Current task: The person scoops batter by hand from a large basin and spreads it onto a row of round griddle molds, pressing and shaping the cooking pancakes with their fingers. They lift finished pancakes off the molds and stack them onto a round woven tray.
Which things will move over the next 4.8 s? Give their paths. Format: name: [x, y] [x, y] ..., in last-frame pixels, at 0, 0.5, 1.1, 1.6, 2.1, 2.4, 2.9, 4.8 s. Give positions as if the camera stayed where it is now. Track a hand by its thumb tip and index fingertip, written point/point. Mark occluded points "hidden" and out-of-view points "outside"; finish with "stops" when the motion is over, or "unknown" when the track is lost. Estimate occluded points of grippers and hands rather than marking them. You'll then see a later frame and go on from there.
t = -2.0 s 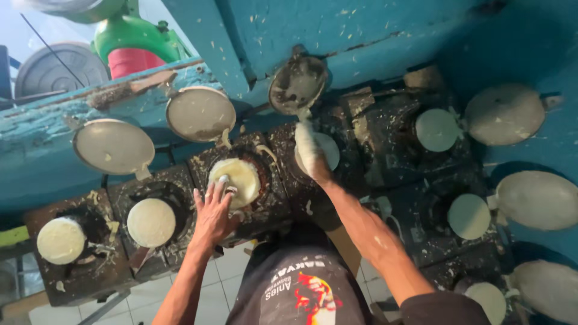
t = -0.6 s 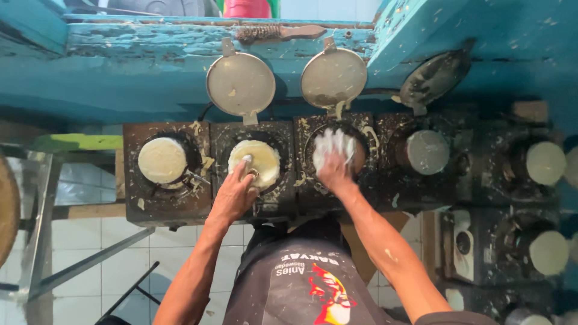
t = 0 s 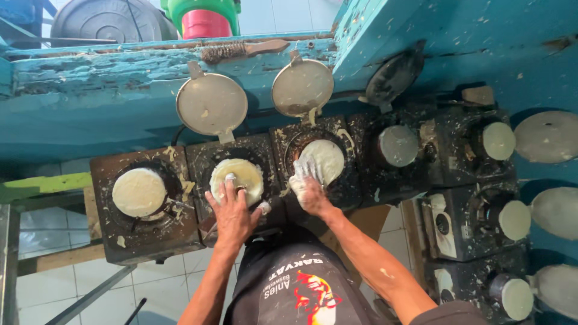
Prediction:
stack of thin pancakes: [237, 181] [234, 181] [230, 182] [231, 161] [154, 178] [161, 174] [127, 160] outside
lump of sticky dough: [305, 174] [339, 150] [348, 154] [369, 157] [301, 216] [278, 236] [256, 224] [229, 201]
left hand: [260, 211]/[243, 192] [261, 206]/[247, 188] [264, 209]/[249, 188] [234, 179]/[229, 169] [152, 218]/[133, 199] [145, 214]/[136, 198] [56, 193]/[71, 184] [151, 270]/[161, 256]
right hand: [295, 177]/[292, 159] [342, 137]/[334, 129] [362, 127]/[345, 134] [376, 140]/[359, 138] [317, 198]/[298, 195] [281, 224]/[269, 214] [261, 205]/[245, 193] [226, 197]/[222, 187]

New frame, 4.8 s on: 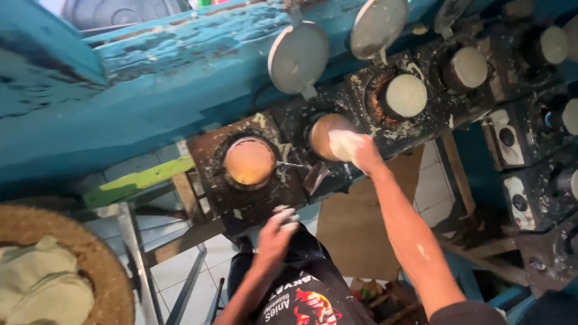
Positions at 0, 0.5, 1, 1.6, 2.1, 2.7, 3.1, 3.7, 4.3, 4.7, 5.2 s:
lump of sticky dough: [344, 144] [344, 128] [340, 127] [401, 94] [336, 135] [252, 145] [239, 144] [266, 169] [442, 226] outside outside
left hand: [289, 225]/[289, 213] [355, 187]/[355, 182] [352, 181]/[354, 178] [350, 186]/[353, 185] [234, 210]/[250, 198] [201, 223]/[226, 207] [203, 226]/[228, 211] [212, 241]/[232, 229] [350, 240]/[353, 232] [407, 279]/[414, 275] [491, 303]/[496, 293]
right hand: [341, 141]/[332, 134] [330, 135]/[333, 116] [332, 132]/[333, 116] [395, 87]/[391, 81] [337, 120]/[318, 122] [240, 167]/[235, 147] [229, 159]/[220, 139] [263, 166]/[256, 165] [456, 215]/[430, 222] outside outside

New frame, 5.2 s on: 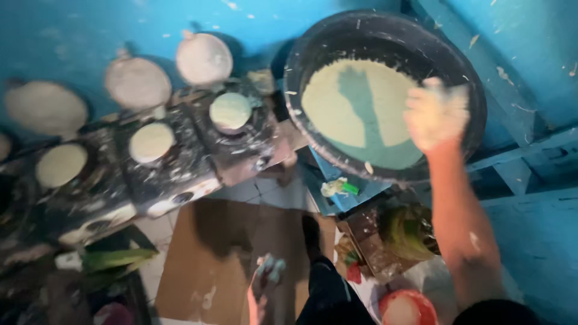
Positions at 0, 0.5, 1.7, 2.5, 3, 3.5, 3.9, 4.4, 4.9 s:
lump of sticky dough: [435, 115] hidden outside [401, 127] [405, 125] [301, 92] [242, 109] [225, 121] [220, 120]
stack of thin pancakes: [230, 111] [230, 111] [230, 111] [233, 112] [246, 115] [156, 142] [155, 139] [162, 147] [159, 146]
left hand: [270, 281]/[266, 257] [355, 144]/[357, 124] [359, 140]/[368, 131] [226, 103]/[204, 85] [229, 109]/[217, 98] [146, 146]/[128, 137] [152, 147]/[131, 135] [189, 149]/[168, 139] [175, 147]/[165, 142]
right hand: [451, 106]/[420, 105] [345, 154]/[347, 154] outside [422, 109]/[400, 115] [418, 115]/[401, 117] [298, 101]/[291, 93] [231, 127]/[231, 120] [224, 133]/[217, 123] [215, 128]/[209, 116]

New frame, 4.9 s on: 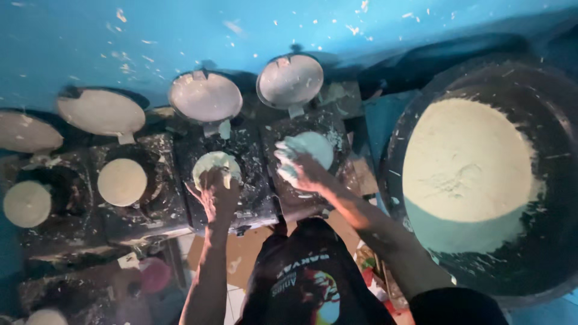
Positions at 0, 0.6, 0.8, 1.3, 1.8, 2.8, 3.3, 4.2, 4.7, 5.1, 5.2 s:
lump of sticky dough: [291, 161] [346, 155] [349, 170] [319, 194] [276, 184] [238, 163] [241, 156] [242, 139] [196, 161] [125, 171] [131, 180]
stack of thin pancakes: [217, 172] [215, 172] [214, 173] [212, 171] [164, 165] [102, 183] [92, 181] [98, 180] outside outside outside
left hand: [235, 179]/[224, 169] [245, 178]/[221, 166] [233, 175]/[216, 164] [237, 177]/[224, 166] [173, 168]/[168, 156] [152, 189]/[142, 176] [141, 177]/[130, 170] [156, 190]/[127, 174] [22, 232]/[22, 223] outside outside
right hand: [283, 169]/[279, 153] [359, 146]/[342, 140] [343, 163]/[337, 162] [316, 193]/[314, 185] [267, 178]/[263, 172] [226, 179]/[229, 164] [223, 165]/[229, 150] [241, 130]/[238, 127] [187, 150]/[177, 151] [121, 188]/[107, 174] [136, 194]/[121, 181]

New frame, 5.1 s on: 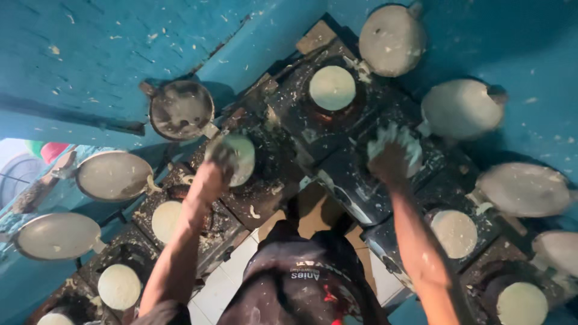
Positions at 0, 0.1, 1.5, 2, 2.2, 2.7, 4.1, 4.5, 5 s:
lump of sticky dough: [395, 147] [383, 153] [429, 171] [442, 183] [401, 170] [395, 186] [404, 196] [430, 179] [354, 105]
stack of thin pancakes: [232, 160] [231, 160] [243, 157] stops
thin round pancake: [332, 88] [332, 88] [332, 88] [336, 92] [336, 88] [334, 90] [328, 95] [333, 91] [256, 81]
left hand: [232, 166]/[232, 157] [235, 176]/[235, 164] [336, 125]/[339, 99] [342, 90]/[339, 76] [359, 103]/[349, 79] [363, 95]/[345, 77] [338, 83]/[352, 64] [346, 116]/[341, 92] [257, 112]/[256, 97]
right hand: [373, 150]/[381, 132] [371, 162]/[375, 143] [438, 171]/[445, 170] [460, 172]/[440, 162] [422, 170]/[404, 160] [406, 194]/[390, 180] [414, 183]/[398, 176] [438, 184]/[432, 163] [349, 109]/[350, 102]

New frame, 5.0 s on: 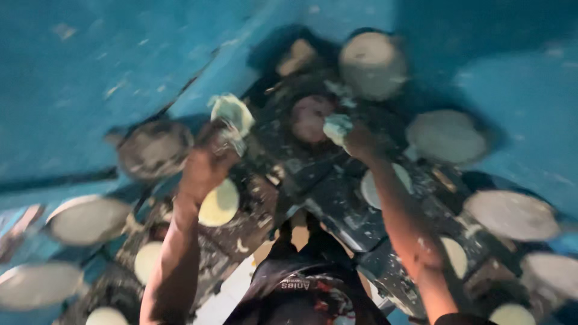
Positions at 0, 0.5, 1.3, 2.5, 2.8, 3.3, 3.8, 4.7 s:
lump of sticky dough: [338, 129] [328, 110] [333, 99] [279, 168] [244, 193] [293, 211] [311, 238] [304, 231]
stack of thin pancakes: [218, 202] [216, 198] [216, 196] [158, 208] [118, 250] [156, 256] stops
left hand: [234, 151]/[232, 135] [223, 228]/[222, 213] [231, 224]/[221, 204] [146, 234]/[142, 218] [107, 278]/[98, 264] [176, 284]/[163, 267] [252, 203]/[240, 188] [177, 196]/[179, 191]
right hand: [333, 134]/[334, 126] [311, 130]/[314, 121] [325, 110]/[335, 96] [274, 148]/[264, 157] [234, 172]/[226, 182] [289, 192]/[278, 198] [319, 219]/[308, 222] [305, 216]/[295, 217]

